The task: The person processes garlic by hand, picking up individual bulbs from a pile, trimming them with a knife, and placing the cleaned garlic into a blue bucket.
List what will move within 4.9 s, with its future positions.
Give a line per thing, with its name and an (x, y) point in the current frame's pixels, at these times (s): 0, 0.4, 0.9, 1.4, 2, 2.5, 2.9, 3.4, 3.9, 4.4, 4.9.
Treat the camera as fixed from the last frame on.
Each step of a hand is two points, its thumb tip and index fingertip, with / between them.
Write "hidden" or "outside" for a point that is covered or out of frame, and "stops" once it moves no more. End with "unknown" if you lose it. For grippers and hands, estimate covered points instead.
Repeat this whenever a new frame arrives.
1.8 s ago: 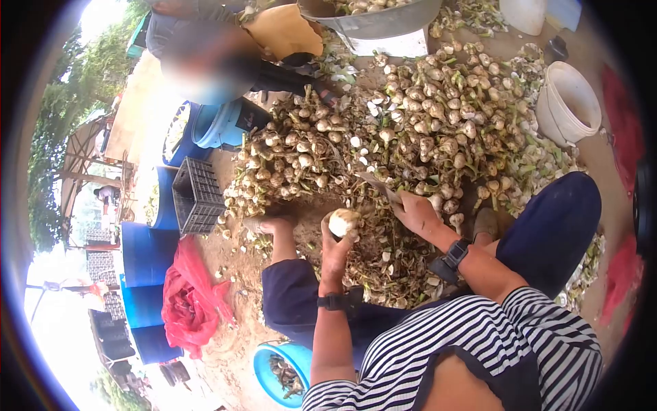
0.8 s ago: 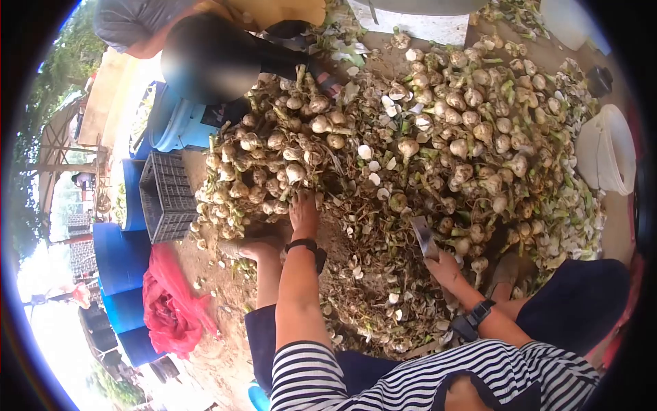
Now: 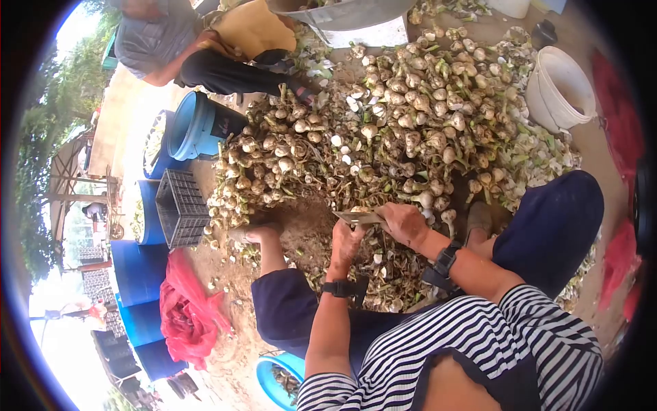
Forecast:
broad-bladed knife: (363, 217) (377, 202) (393, 213) (383, 205) (367, 195) (360, 226) (381, 206) (395, 213) (385, 206) (378, 194) (357, 226)
garlic bulb: (357, 216) (332, 235) (356, 206) hidden hidden hidden hidden hidden hidden hidden hidden
garlic bulb: (285, 164) (285, 164) (285, 164) (283, 162) (344, 204) (354, 226) (350, 235) (328, 226) hidden hidden hidden
garlic bulb: hidden hidden hidden hidden hidden hidden hidden hidden hidden (324, 190) (354, 223)
left hand: (367, 219)/(364, 214) (342, 240)/(333, 226) (366, 203)/(354, 188) (287, 171)/(281, 159) (352, 209)/(344, 198) (365, 232)/(361, 223) (366, 251)/(347, 223) (327, 226)/(331, 215) (285, 184)/(266, 188) (329, 191)/(314, 192) (369, 225)/(365, 222)
right hand: (382, 217)/(383, 212) (387, 216)/(391, 210) (397, 222)/(403, 217) (387, 216)/(391, 215) (379, 209)/(382, 203) (375, 228)/(376, 221) (392, 217)/(395, 212) (400, 225)/(406, 224) (387, 221)/(390, 219) (381, 208)/(384, 202) (379, 226)/(378, 220)

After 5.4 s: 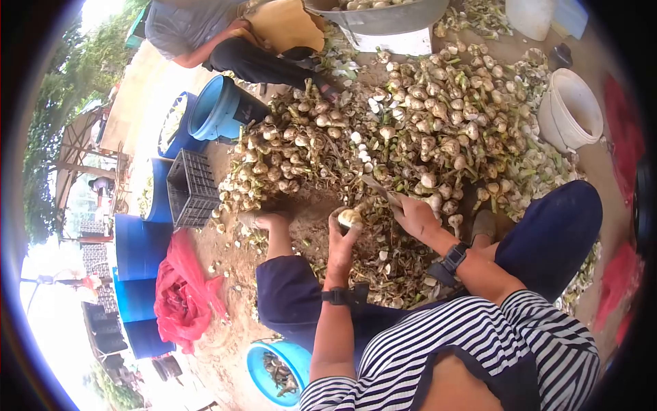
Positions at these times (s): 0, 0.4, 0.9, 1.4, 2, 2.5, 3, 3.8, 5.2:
broad-bladed knife: (385, 192) (404, 210) (395, 203) (393, 196) (364, 224) (382, 197) (405, 214) (403, 195) (379, 202)
garlic bulb: (348, 220) (362, 198) hidden hidden hidden hidden hidden hidden hidden
garlic bulb: hidden hidden (305, 140) (329, 188) (359, 223) (338, 230) (330, 199) hidden hidden
left hand: (357, 220)/(350, 208) (367, 193)/(364, 185) (320, 145)/(292, 135) (331, 200)/(317, 183) (375, 227)/(368, 221) (351, 236)/(337, 220) (334, 190)/(332, 186) (346, 174)/(346, 169) (340, 249)/(317, 224)
right hand: (395, 209)/(399, 205) (407, 223)/(411, 220) (398, 214)/(400, 215) (396, 210)/(399, 207) (384, 226)/(385, 221) (394, 213)/(396, 206) (411, 226)/(417, 226) (404, 210)/(406, 208) (390, 219)/(395, 214)

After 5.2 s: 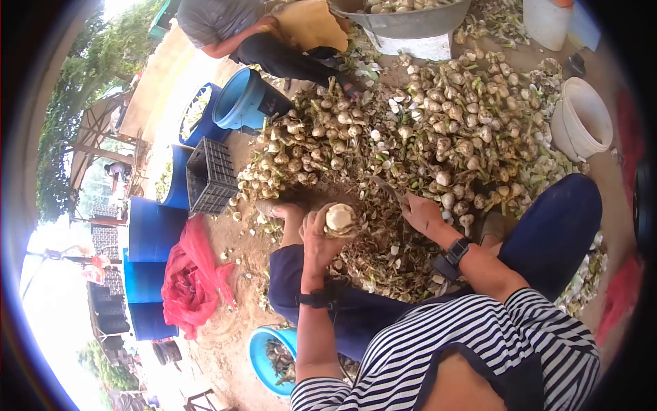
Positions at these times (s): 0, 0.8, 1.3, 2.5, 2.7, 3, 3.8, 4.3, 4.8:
broad-bladed knife: (394, 194) (406, 201) (417, 193) (413, 198) (393, 181) (412, 204) (417, 189) (382, 193) (416, 199)
garlic bulb: (340, 219) (320, 58) hidden hidden hidden hidden hidden hidden hidden
garlic bulb: hidden hidden hidden (380, 209) (354, 217) (356, 200) hidden hidden hidden
garlic bulb: hidden hidden hidden hidden hidden hidden (359, 139) (377, 193) (386, 209)
left hand: (354, 233)/(334, 208) (307, 74)/(306, 70) (337, 165)/(338, 155) (387, 220)/(377, 196) (360, 217)/(355, 208) (351, 194)/(359, 191) (361, 145)/(349, 134) (386, 195)/(384, 193) (395, 228)/(383, 196)
right hand: (404, 210)/(408, 206) (410, 216)/(414, 219) (415, 205)/(419, 205) (417, 207)/(420, 200) (401, 195)/(403, 190) (421, 219)/(425, 216) (416, 200)/(419, 200) (400, 200)/(402, 195) (422, 210)/(426, 206)

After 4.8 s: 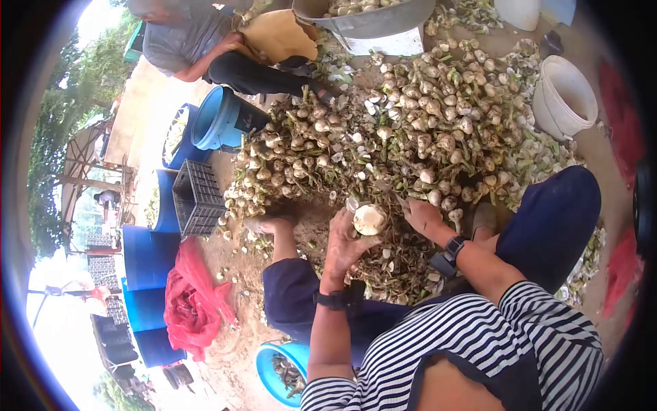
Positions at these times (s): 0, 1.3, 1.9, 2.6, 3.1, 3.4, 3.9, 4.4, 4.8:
broad-bladed knife: (400, 201) (401, 191) (364, 194) (381, 194) (393, 208) (392, 194) (398, 194) (372, 196) (402, 205)
garlic bulb: hidden (324, 162) (358, 200) (341, 226) (331, 171) hidden hidden hidden hidden
garlic bulb: hidden hidden hidden hidden hidden hidden (302, 168) (358, 202) (371, 223)
left hand: (380, 238)/(364, 206) (335, 160)/(315, 160) (369, 202)/(365, 199) (350, 228)/(341, 217) (324, 166)/(330, 160) (300, 125)/(284, 122) (318, 172)/(309, 166) (362, 203)/(358, 198) (377, 227)/(376, 217)
right hand: (408, 211)/(412, 207) (403, 204)/(405, 206) (383, 201)/(387, 198) (393, 209)/(394, 203) (404, 224)/(407, 223) (395, 210)/(397, 210) (397, 207)/(401, 208) (383, 202)/(386, 197) (406, 214)/(411, 210)

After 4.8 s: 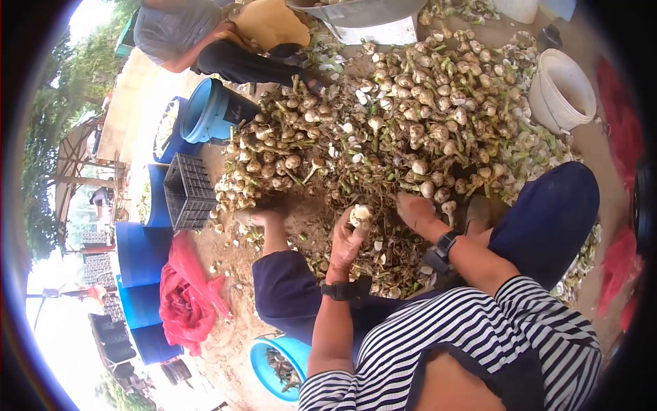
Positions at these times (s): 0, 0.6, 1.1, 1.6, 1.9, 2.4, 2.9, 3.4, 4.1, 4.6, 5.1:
broad-bladed knife: (393, 197) (386, 195) (386, 192) (385, 188) (386, 174) (387, 170) (404, 162) (429, 146) (398, 161) (375, 164) (349, 162)
garlic bulb: (360, 217) (344, 203) hidden hidden hidden hidden hidden hidden hidden hidden hidden
garlic bulb: hidden hidden hidden (338, 245) (322, 216) (266, 366) hidden hidden hidden hidden hidden
left hand: (367, 221)/(366, 211) (346, 203)/(343, 193) (329, 159)/(311, 152) (373, 225)/(369, 217) (324, 215)/(316, 207) (266, 368)/(246, 373) (292, 371)/(293, 371) (291, 375)/(292, 372) (292, 379)/(283, 378) (364, 321)/(368, 318) (330, 308)/(336, 308)
right hand: (398, 206)/(402, 202) (392, 204)/(396, 200) (390, 206)/(394, 205) (387, 201)/(391, 198) (388, 191)/(393, 188) (385, 190)/(392, 182) (400, 188)/(405, 173) (421, 175)/(424, 161) (385, 184)/(386, 179) (369, 182)/(373, 183) (346, 177)/(351, 180)

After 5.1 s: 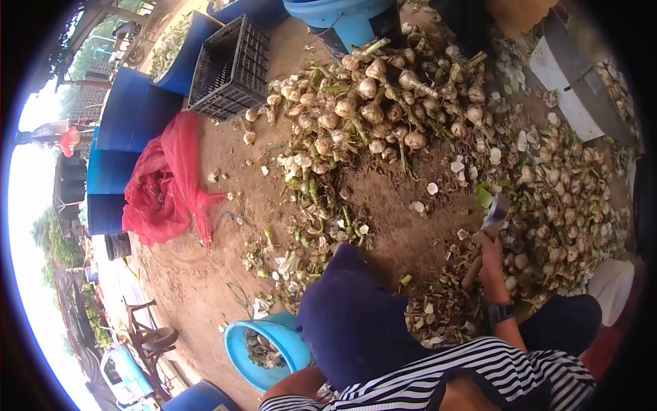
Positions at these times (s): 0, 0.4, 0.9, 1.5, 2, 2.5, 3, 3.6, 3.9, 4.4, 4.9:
broad-bladed knife: (494, 220) (504, 240) (506, 271) (454, 249) (471, 242) (489, 248) (499, 267) (423, 293) (435, 354) (438, 277) (429, 302)
small light blue bucket: (267, 350) (267, 350) (267, 350) (267, 350) (269, 343) (205, 265) (199, 269) stops
garlic bulb: hidden hidden hidden (261, 368) (262, 353) hidden hidden hidden hidden hidden hidden
garlic bulb: hidden hidden hidden hidden hidden hidden hidden (184, 283) (384, 353) (378, 385) (373, 294)
left hand: (363, 336)/(365, 334) (325, 303)/(327, 301) (351, 163)/(354, 154) (245, 365)/(236, 349) (225, 332)/(222, 329) (188, 223)/(187, 216) (308, 179)/(300, 177) (199, 299)/(211, 267) (397, 366)/(395, 341) (379, 402)/(389, 374) (383, 300)/(381, 289)
right hand: (480, 232)/(479, 236) (489, 246)/(489, 245) (488, 285)/(491, 279) (439, 267)/(440, 266) (458, 261)/(460, 260) (470, 264)/(474, 264) (476, 278)/(479, 276) (417, 318)/(429, 309) (431, 364)/(443, 357) (433, 294)/(442, 291) (426, 324)/(435, 316)

